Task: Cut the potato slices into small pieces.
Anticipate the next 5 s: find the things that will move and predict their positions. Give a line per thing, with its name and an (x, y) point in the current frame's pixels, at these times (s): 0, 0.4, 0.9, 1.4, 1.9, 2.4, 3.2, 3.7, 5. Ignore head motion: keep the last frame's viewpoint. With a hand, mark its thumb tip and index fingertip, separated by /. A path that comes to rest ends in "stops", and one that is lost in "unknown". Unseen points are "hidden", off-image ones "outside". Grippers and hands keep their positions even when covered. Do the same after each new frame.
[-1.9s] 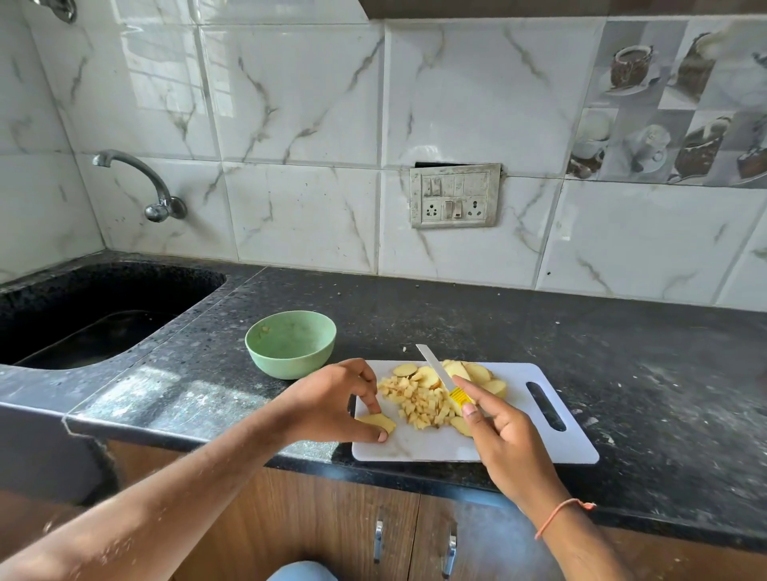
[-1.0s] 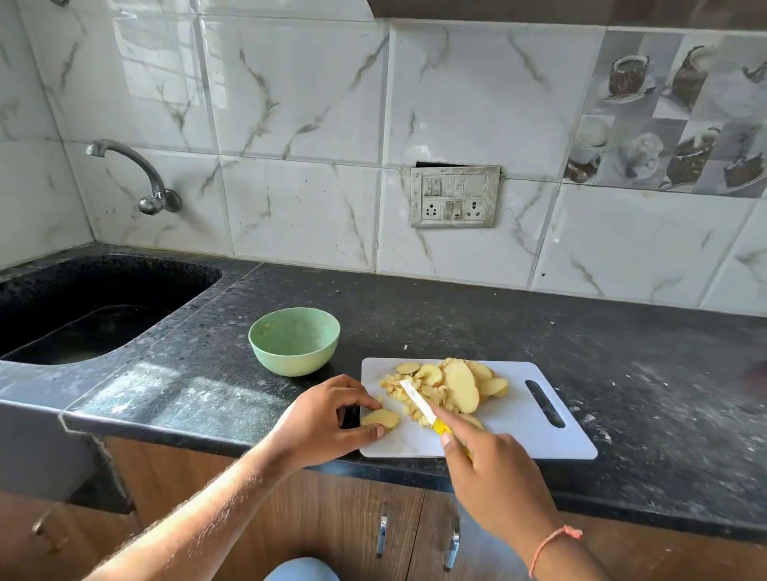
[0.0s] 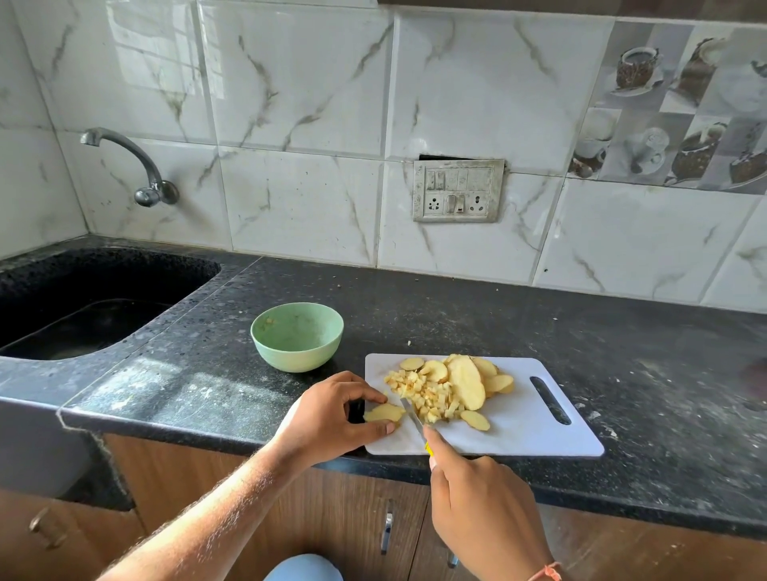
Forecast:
small knife with yellow handle: (421, 432) (416, 433) (407, 432) (402, 445) (418, 429) (394, 420) (411, 431) (388, 420) (383, 420)
left hand: (395, 425)/(387, 400) (394, 424)/(386, 397) (392, 422)/(386, 404) (390, 421)/(386, 404) (389, 425)/(384, 401) (385, 425)/(380, 406) (386, 426)/(380, 406) (380, 427)/(375, 411) (376, 423)/(371, 413)
right hand: (437, 448)/(429, 401) (431, 445)/(424, 396) (416, 448)/(413, 398) (412, 504)/(404, 427) (437, 473)/(428, 404) (409, 452)/(399, 399) (428, 479)/(422, 407) (403, 460)/(392, 401) (397, 458)/(390, 401)

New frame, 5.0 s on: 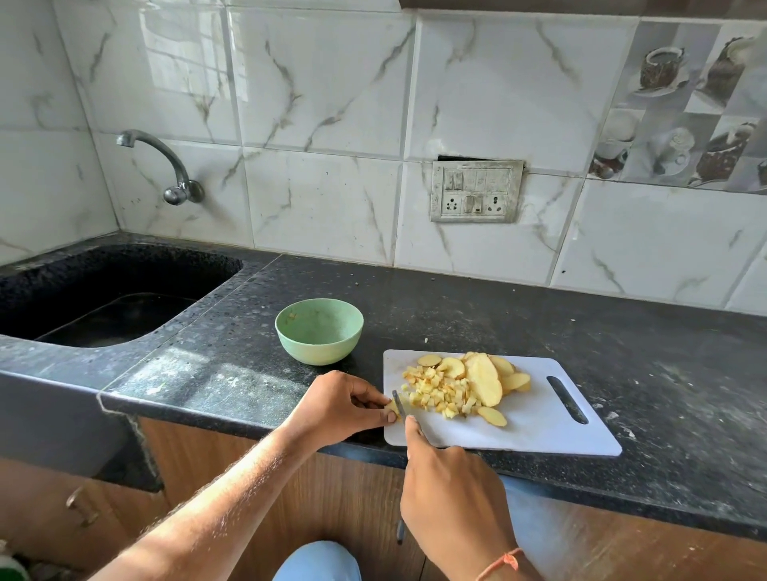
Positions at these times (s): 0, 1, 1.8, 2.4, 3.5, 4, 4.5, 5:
small knife with yellow handle: (403, 412) (405, 437) (532, 362) (563, 365) (562, 363) (560, 364) (558, 364) (456, 384)
small potato slice: (429, 359) (429, 359) (429, 359) (429, 359) (429, 359) (440, 357) (408, 350) (394, 375)
left hand: (394, 415)/(389, 406) (393, 415)/(391, 408) (398, 410)/(395, 397) (420, 396)/(414, 384) (435, 337)/(446, 337) (448, 356)/(460, 346) (419, 335)/(424, 335) (395, 364)/(409, 358)
right hand: (416, 448)/(410, 394) (422, 509)/(409, 433) (548, 388)/(536, 357) (579, 386)/(566, 361) (578, 384)/(570, 359) (575, 384)/(567, 358) (575, 386)/(566, 358) (467, 405)/(464, 358)

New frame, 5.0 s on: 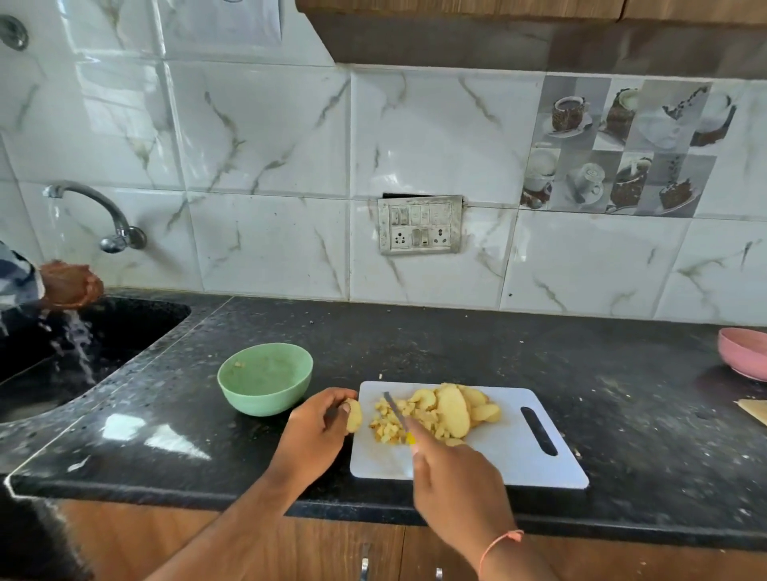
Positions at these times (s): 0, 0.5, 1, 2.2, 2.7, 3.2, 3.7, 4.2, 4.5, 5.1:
small knife with yellow handle: (403, 424) (393, 429) (398, 432) (386, 432) (376, 426) (388, 454) (393, 458) (394, 463) (398, 446) (377, 423)
small potato slice: (352, 414) (363, 429) (367, 430) (374, 428) stops
left hand: (345, 406)/(358, 399) (358, 414)/(367, 410) (365, 446)/(368, 421) (379, 447)/(365, 421) (379, 445)/(367, 419) (380, 445)/(367, 419) (381, 442)/(372, 421) (374, 439)/(370, 429) (371, 428)/(369, 421) (369, 427)/(368, 422)
right hand: (415, 445)/(410, 396) (412, 471)/(402, 415) (408, 449)/(405, 404) (397, 449)/(391, 404) (388, 452)/(378, 408) (413, 496)/(396, 438) (415, 501)/(400, 442) (416, 515)/(400, 449) (410, 487)/(405, 423) (383, 462)/(384, 403)

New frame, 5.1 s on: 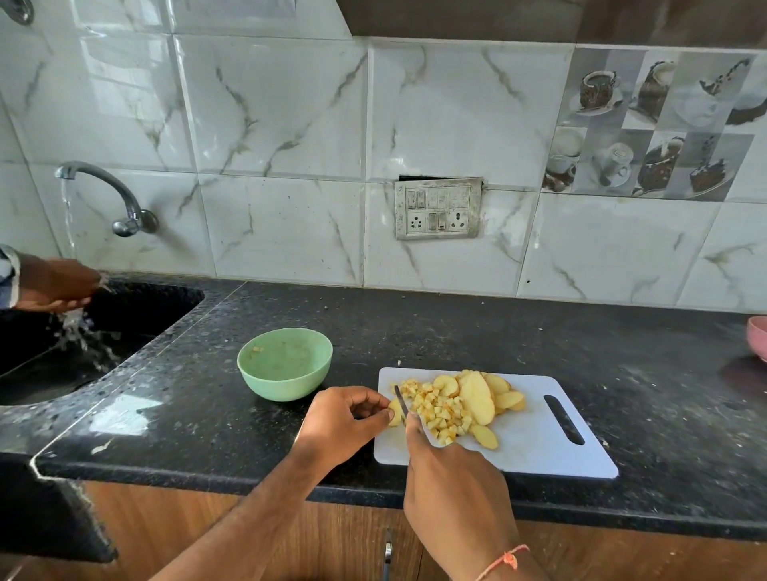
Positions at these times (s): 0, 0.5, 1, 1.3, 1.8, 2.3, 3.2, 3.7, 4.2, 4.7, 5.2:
small knife with yellow handle: (405, 410) (397, 405) (398, 406) (398, 412) (397, 409) (398, 424) (439, 419) (461, 399) (458, 402) (440, 415) (441, 413)
left hand: (393, 414)/(392, 408) (389, 416)/(391, 409) (385, 416)/(388, 409) (387, 419)/(389, 410) (386, 417)/(388, 409) (387, 421)/(390, 410) (385, 415)/(393, 397) (386, 414)/(413, 402) (396, 425)/(401, 411) (374, 434)/(392, 403) (392, 432)/(396, 408)
right hand: (412, 450)/(412, 390) (406, 451)/(403, 392) (411, 449)/(402, 391) (406, 457)/(401, 396) (410, 454)/(401, 396) (407, 471)/(401, 413) (446, 447)/(439, 395) (482, 417)/(468, 392) (478, 421)/(464, 391) (450, 441)/(442, 409) (451, 438)/(440, 404)

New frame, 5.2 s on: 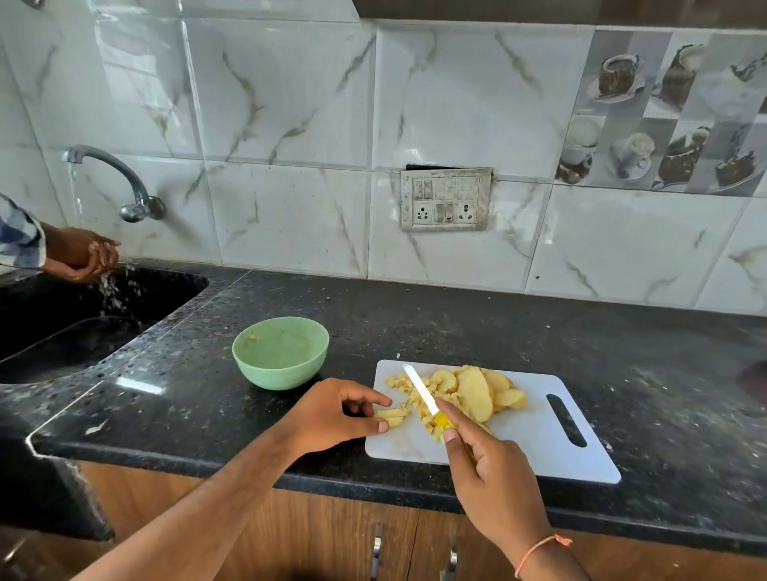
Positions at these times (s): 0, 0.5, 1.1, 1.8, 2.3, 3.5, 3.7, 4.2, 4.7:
small knife with yellow handle: (434, 409) (432, 429) (418, 437) (422, 426) (423, 422) (402, 440) (413, 440) (398, 418) (396, 437)
right hand: (443, 435)/(433, 400) (440, 445)/(435, 400) (428, 448)/(422, 403) (433, 440)/(425, 397) (433, 435)/(427, 389) (414, 503)/(401, 431) (433, 503)/(416, 430) (406, 465)/(403, 402) (404, 504)/(394, 435)

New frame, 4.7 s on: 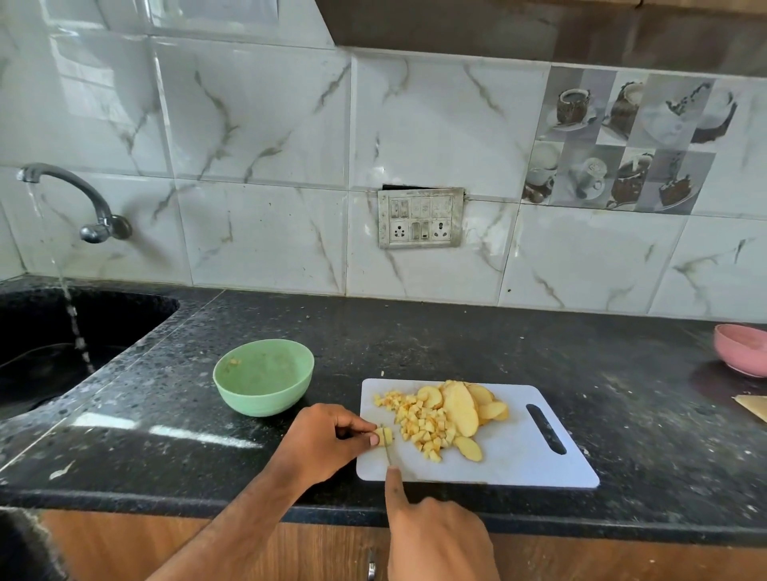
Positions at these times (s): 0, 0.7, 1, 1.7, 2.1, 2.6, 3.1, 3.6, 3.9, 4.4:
small knife with yellow handle: (388, 458) (389, 438) (380, 438) (399, 460) (391, 443) (380, 441) (377, 442) (377, 458) (392, 467) (498, 399)
right hand: (400, 525)/(386, 455) (400, 498)/(391, 428) (392, 486)/(384, 428) (423, 539)/(403, 458) (405, 510)/(396, 437) (392, 499)/(385, 433) (391, 496)/(383, 435) (386, 542)/(379, 457) (418, 540)/(396, 461) (522, 415)/(505, 386)

